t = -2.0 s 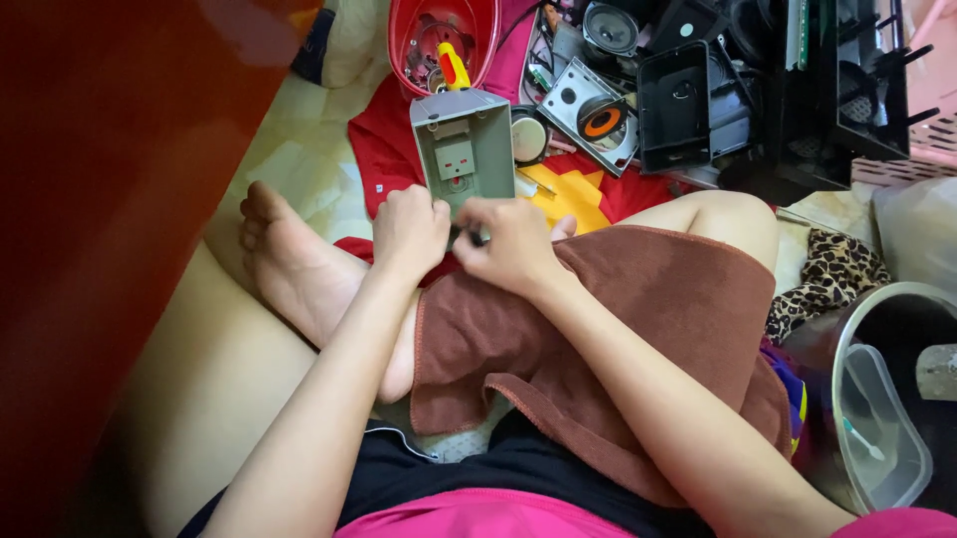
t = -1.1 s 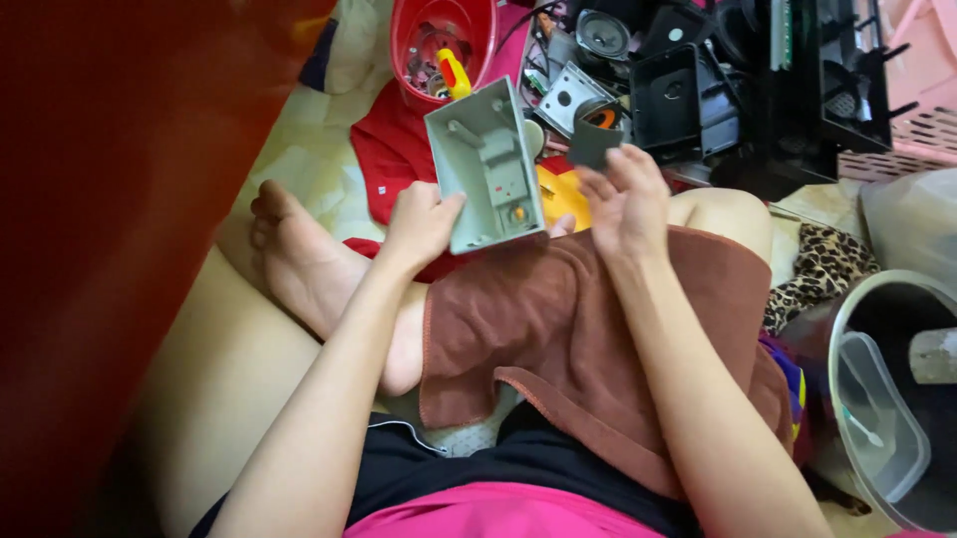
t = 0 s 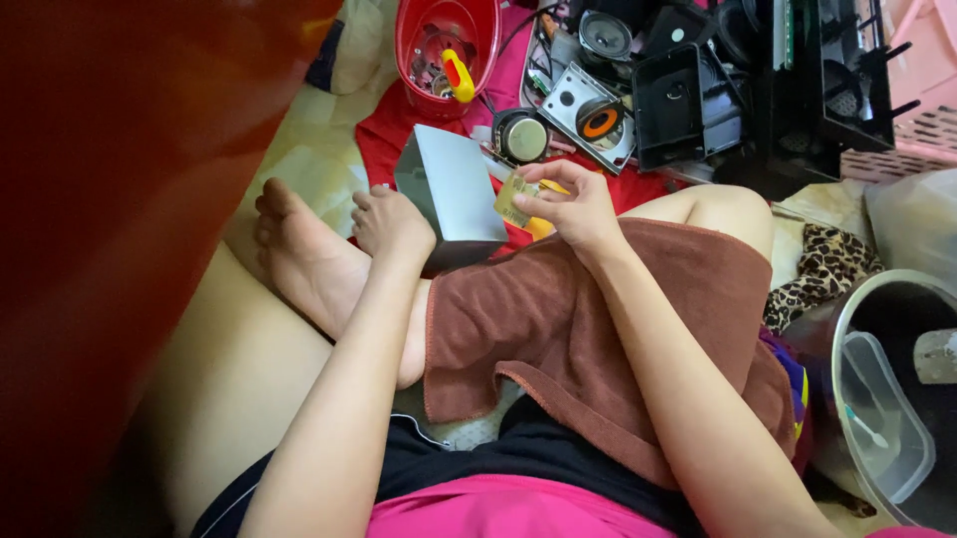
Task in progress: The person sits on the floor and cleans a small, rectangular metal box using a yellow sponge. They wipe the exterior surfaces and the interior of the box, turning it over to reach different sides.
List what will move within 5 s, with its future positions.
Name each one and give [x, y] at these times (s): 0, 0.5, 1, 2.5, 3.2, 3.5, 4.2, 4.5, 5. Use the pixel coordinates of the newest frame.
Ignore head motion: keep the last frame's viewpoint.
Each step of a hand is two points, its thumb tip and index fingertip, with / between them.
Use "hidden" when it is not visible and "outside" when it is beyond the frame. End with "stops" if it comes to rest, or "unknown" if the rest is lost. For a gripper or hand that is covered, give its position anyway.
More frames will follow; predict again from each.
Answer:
small silver-gray rectangular box: [453, 196] [462, 195] [484, 195] [490, 196] [488, 196] [491, 195] [488, 193] [488, 190] [484, 199]
small yellow sponge pad with dark backing: [516, 199] [518, 198] [513, 170] [523, 180] [511, 186] [517, 181] [510, 185] [493, 200] [501, 185]
left hand: [396, 210]/[378, 197] [472, 195]/[474, 208] [472, 194]/[466, 210] [459, 184]/[464, 208] [458, 183]/[463, 209] [461, 183]/[466, 209] [458, 181]/[464, 207] [459, 182]/[463, 203] [458, 191]/[454, 196]
right hand: [509, 200]/[525, 172] [519, 196]/[532, 179] [507, 169]/[519, 150] [532, 155]/[531, 150] [510, 171]/[509, 162] [518, 165]/[517, 158] [508, 171]/[500, 165] [483, 189]/[476, 178] [486, 193]/[500, 179]

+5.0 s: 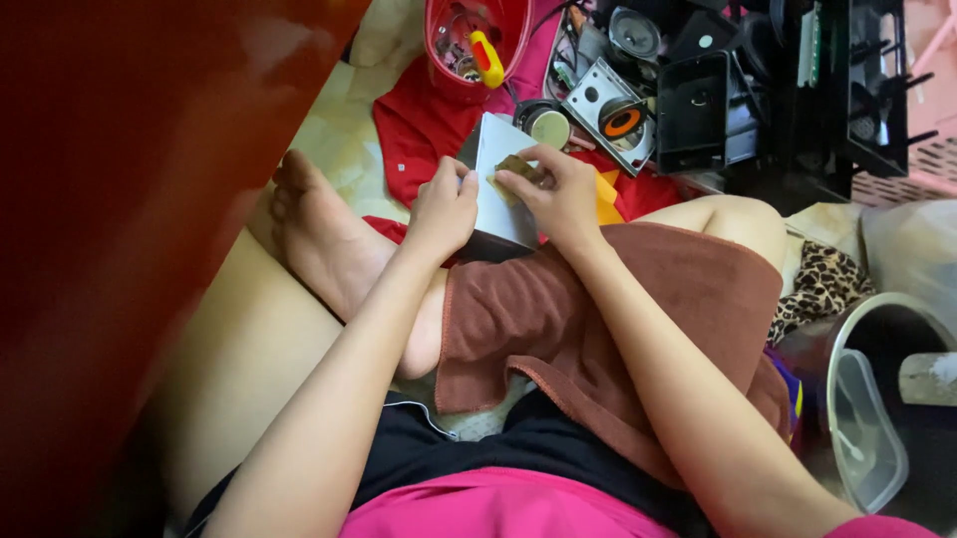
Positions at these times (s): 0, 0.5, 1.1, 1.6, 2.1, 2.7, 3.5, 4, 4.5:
small yellow sponge pad with dark backing: [516, 170] [518, 157] [501, 168] [524, 200] [492, 209] [534, 131] [513, 188] [480, 188] [483, 186]
left hand: [473, 174]/[467, 178] [496, 238]/[471, 191] [499, 242]/[477, 213] [503, 236]/[486, 224] [489, 246]/[504, 242] [514, 256]/[495, 242] [521, 246]/[498, 246] [511, 252]/[499, 252] [500, 248]/[494, 243]
right hand: [500, 178]/[516, 165] [514, 162]/[523, 148] [519, 184]/[497, 171] [557, 215]/[518, 209] [514, 240]/[481, 223] [545, 145]/[525, 136] [534, 207]/[509, 196] [504, 215]/[473, 202] [505, 205]/[479, 195]

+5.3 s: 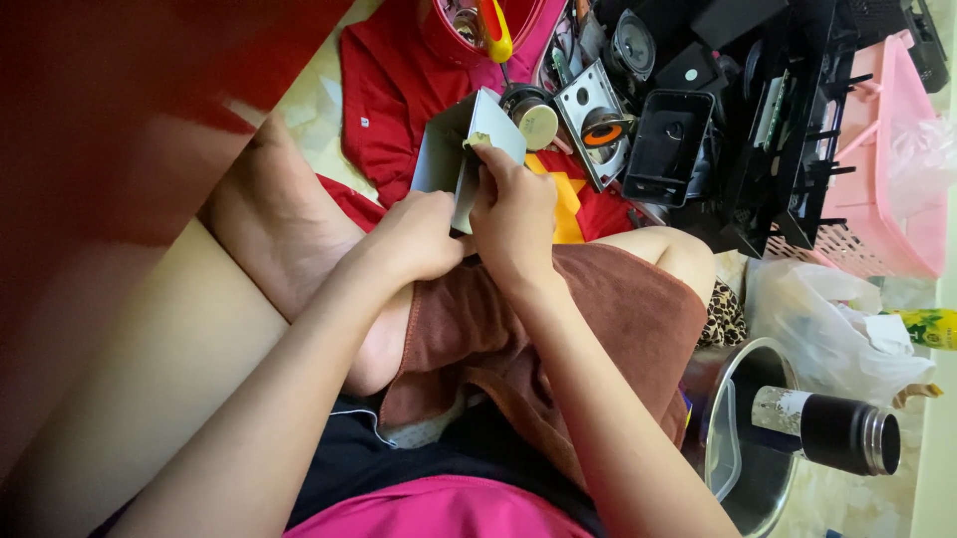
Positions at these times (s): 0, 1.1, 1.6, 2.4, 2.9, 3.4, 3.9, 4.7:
small silver-gray rectangular box: [468, 161] [462, 170] [468, 163] [469, 165] [474, 156] [484, 165] [495, 181] [480, 170]
small yellow sponge pad with dark backing: [477, 143] [500, 121] [482, 208] [507, 222] [513, 229] [513, 201] [516, 189] [502, 189]
left hand: [465, 244]/[444, 229] [477, 246]/[448, 231] [468, 248]/[447, 234] [480, 247]/[449, 232] [484, 240]/[452, 216] [487, 258]/[448, 214] [504, 255]/[452, 229] [492, 227]/[448, 163]
right hand: [486, 173]/[473, 146] [511, 146]/[493, 131] [476, 228]/[467, 230] [485, 217]/[506, 208] [490, 224]/[509, 216] [490, 205]/[505, 192] [497, 189]/[514, 176] [494, 181]/[509, 174]

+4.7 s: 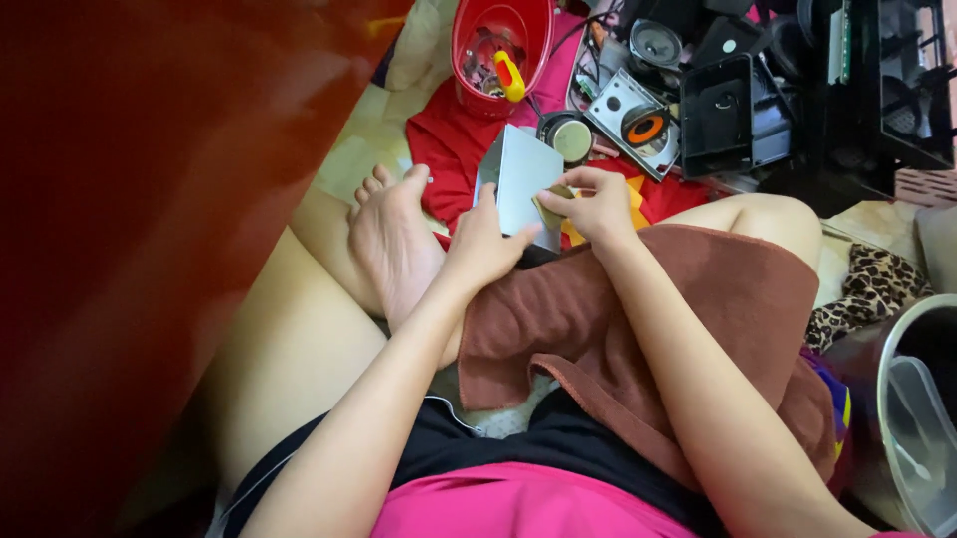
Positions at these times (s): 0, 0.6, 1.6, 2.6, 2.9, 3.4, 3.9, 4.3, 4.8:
small silver-gray rectangular box: [519, 190] [547, 189] [534, 203] [644, 206] [679, 202] [630, 125] [664, 136] [656, 139] [651, 201]
small yellow sponge pad with dark backing: [553, 202] [590, 166] [577, 183] [708, 185] [768, 204] [804, 238] [816, 242] [809, 196] [777, 191]
left hand: [538, 230]/[497, 194] [507, 193]/[520, 191] [494, 193]/[509, 194] [650, 187]/[627, 188] [679, 186]/[663, 177] [636, 89]/[612, 90] [687, 95]/[661, 107] [667, 106]/[644, 108] [675, 154]/[636, 147]
right hand: [544, 197]/[555, 187] [584, 149]/[602, 144] [569, 173]/[578, 163] [697, 172]/[715, 164] [758, 190]/[779, 185] [801, 225]/[822, 222] [808, 226]/[829, 226] [803, 180]/[821, 175] [759, 175]/[781, 177]

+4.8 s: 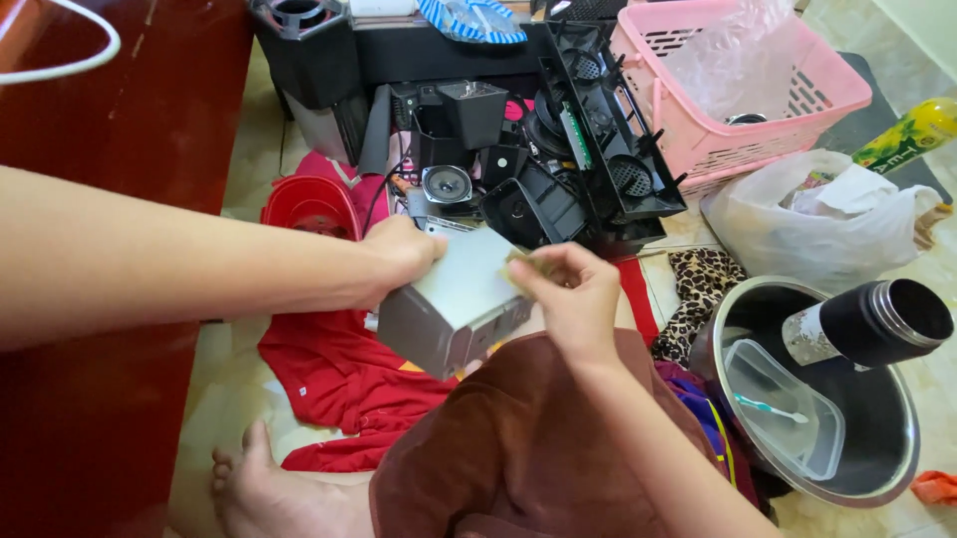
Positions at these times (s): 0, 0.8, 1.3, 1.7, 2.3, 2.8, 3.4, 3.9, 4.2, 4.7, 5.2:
small silver-gray rectangular box: [456, 300] [454, 298] [448, 304] [442, 328] [427, 377] [373, 366] [389, 355] stops
small yellow sponge pad with dark backing: [528, 271] [516, 290] [519, 307] [490, 337] [392, 423] [367, 377] [406, 331] [409, 335] [410, 334] [408, 348] [395, 391]
left hand: [449, 257]/[422, 257] [448, 247]/[418, 253] [446, 252]/[421, 256] [437, 269]/[414, 273] [384, 352]/[378, 372] [322, 364]/[320, 385] [341, 361]/[338, 375] stops
right hand: [507, 265]/[526, 257] [496, 285]/[517, 279] [499, 306]/[520, 297] [474, 338]/[496, 324] [374, 427]/[385, 423] [355, 379]/[371, 367] [389, 338]/[404, 325] [396, 335]/[415, 320] [395, 337]/[411, 327] [396, 351]/[413, 338] [384, 393]/[394, 381]

